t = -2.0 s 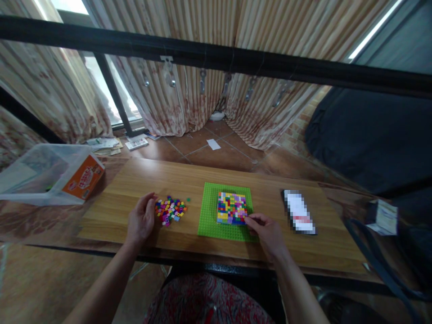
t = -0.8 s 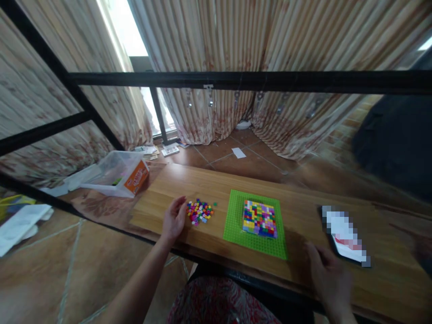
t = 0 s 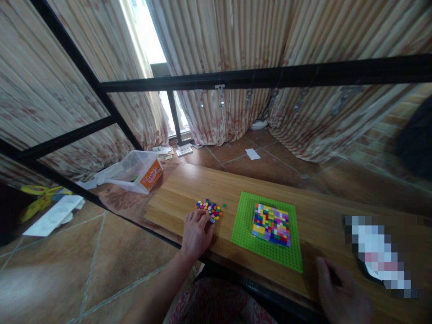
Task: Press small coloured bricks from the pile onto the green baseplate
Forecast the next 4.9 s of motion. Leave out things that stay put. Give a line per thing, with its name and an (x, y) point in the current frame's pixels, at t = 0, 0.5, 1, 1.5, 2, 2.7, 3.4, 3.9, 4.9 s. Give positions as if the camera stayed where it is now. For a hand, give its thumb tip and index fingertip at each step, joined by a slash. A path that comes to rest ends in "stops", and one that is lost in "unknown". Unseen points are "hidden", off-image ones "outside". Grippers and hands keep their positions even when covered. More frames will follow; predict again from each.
light blue brick: hidden hidden (245, 235) (274, 242) (282, 241) (282, 240) hidden hidden (282, 239)
left hand: (212, 224)/(213, 219) (213, 221)/(215, 220) (246, 239)/(249, 239) (275, 243)/(281, 246) (281, 243)/(284, 244) (279, 242)/(285, 244) (280, 240)/(281, 244) (283, 239)/(282, 244) (211, 232)/(212, 228)
right hand: (317, 263)/(319, 264) (316, 261)/(317, 263) (318, 260)/(314, 259) (318, 259)/(312, 257) (317, 259)/(312, 257) (317, 259)/(311, 257) (317, 258)/(312, 257) (291, 234)/(286, 231) (313, 246)/(309, 243)

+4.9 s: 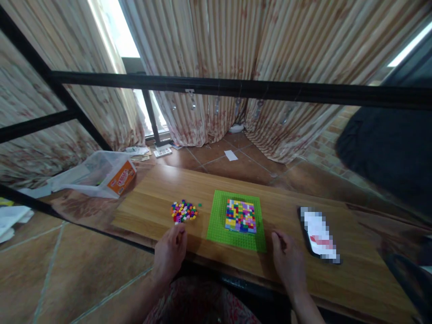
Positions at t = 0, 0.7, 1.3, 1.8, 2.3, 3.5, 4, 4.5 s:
purple brick: hidden (179, 223) (184, 218) (236, 230) (244, 233) hidden hidden hidden
left hand: (186, 233)/(188, 229) (180, 226)/(183, 219) (184, 217)/(187, 215) (235, 232)/(240, 235) (244, 232)/(244, 233) (243, 229)/(242, 233) (243, 228)/(244, 236) (230, 228)/(233, 230)
right hand: (274, 236)/(272, 233) (263, 254)/(261, 248) (267, 250)/(265, 246) (274, 235)/(270, 233) stops

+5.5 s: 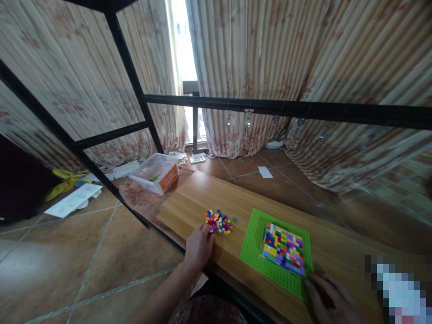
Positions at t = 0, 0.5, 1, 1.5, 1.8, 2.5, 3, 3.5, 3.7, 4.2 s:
pink brick: (211, 231) (213, 228) (214, 224) (216, 220) (222, 223) (239, 275) (212, 227) hidden hidden hidden
left hand: (211, 234)/(214, 231) (214, 231)/(217, 226) (215, 227)/(216, 228) (218, 225)/(218, 215) (224, 226)/(222, 216) (242, 279)/(243, 276) (212, 229)/(214, 229) (219, 222)/(221, 221) (211, 215)/(215, 214) (207, 212)/(210, 214)

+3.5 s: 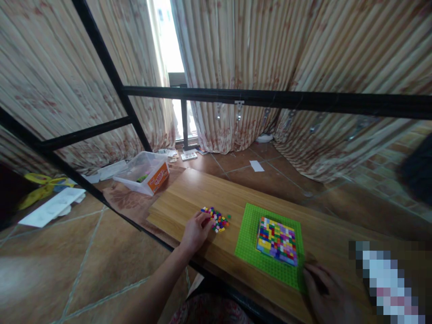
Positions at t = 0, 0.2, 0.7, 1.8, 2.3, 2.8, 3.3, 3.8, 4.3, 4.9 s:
dark blue brick: hidden hidden hidden (237, 252) (238, 263) (239, 275) (234, 266) (223, 236) (234, 243) (274, 250)
left hand: (213, 222)/(215, 220) (204, 215)/(208, 213) (200, 212)/(204, 213) (240, 254)/(237, 248) (249, 274)/(245, 272) (233, 267)/(232, 265) (202, 226)/(207, 224) (201, 223)/(206, 217) (201, 225)/(203, 217) (261, 276)/(268, 254)
right hand: (305, 274)/(304, 268) (304, 275)/(304, 268) (305, 273)/(304, 268) (306, 276)/(300, 270) (246, 268)/(243, 268) (242, 272)/(238, 266) (232, 265)/(230, 263) (224, 236)/(220, 238) (237, 247)/(234, 246) (281, 256)/(276, 251)

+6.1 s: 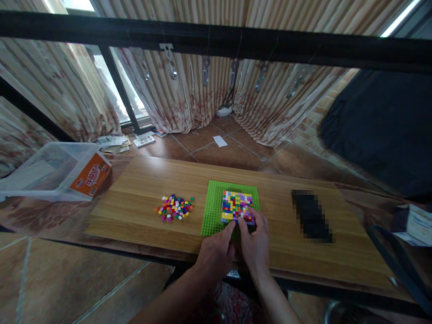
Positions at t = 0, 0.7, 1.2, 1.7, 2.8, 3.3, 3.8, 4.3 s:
yellow brick: hidden hidden hidden hidden (222, 228) (230, 219) (229, 215) (229, 215)
left hand: (230, 244)/(235, 223) (175, 232)/(179, 223) (166, 211)/(170, 205) (166, 211)/(172, 209) (229, 224)/(232, 225) (230, 224)/(231, 225) stops
right hand: (243, 218)/(248, 210) (275, 230)/(275, 223) (267, 232)/(267, 226) (265, 233)/(265, 226) (265, 231)/(262, 227) stops

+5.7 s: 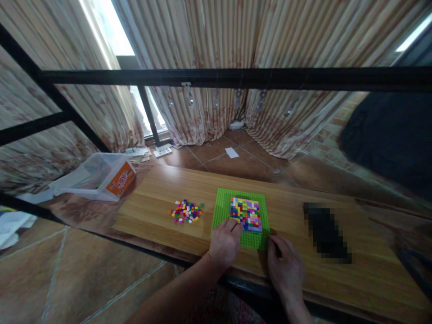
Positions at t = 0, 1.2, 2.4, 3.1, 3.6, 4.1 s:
left hand: (239, 231)/(242, 232) (209, 216)/(213, 218) (239, 225)/(243, 225) (239, 225)/(242, 224) (237, 227)/(242, 226) (237, 228)/(241, 227)

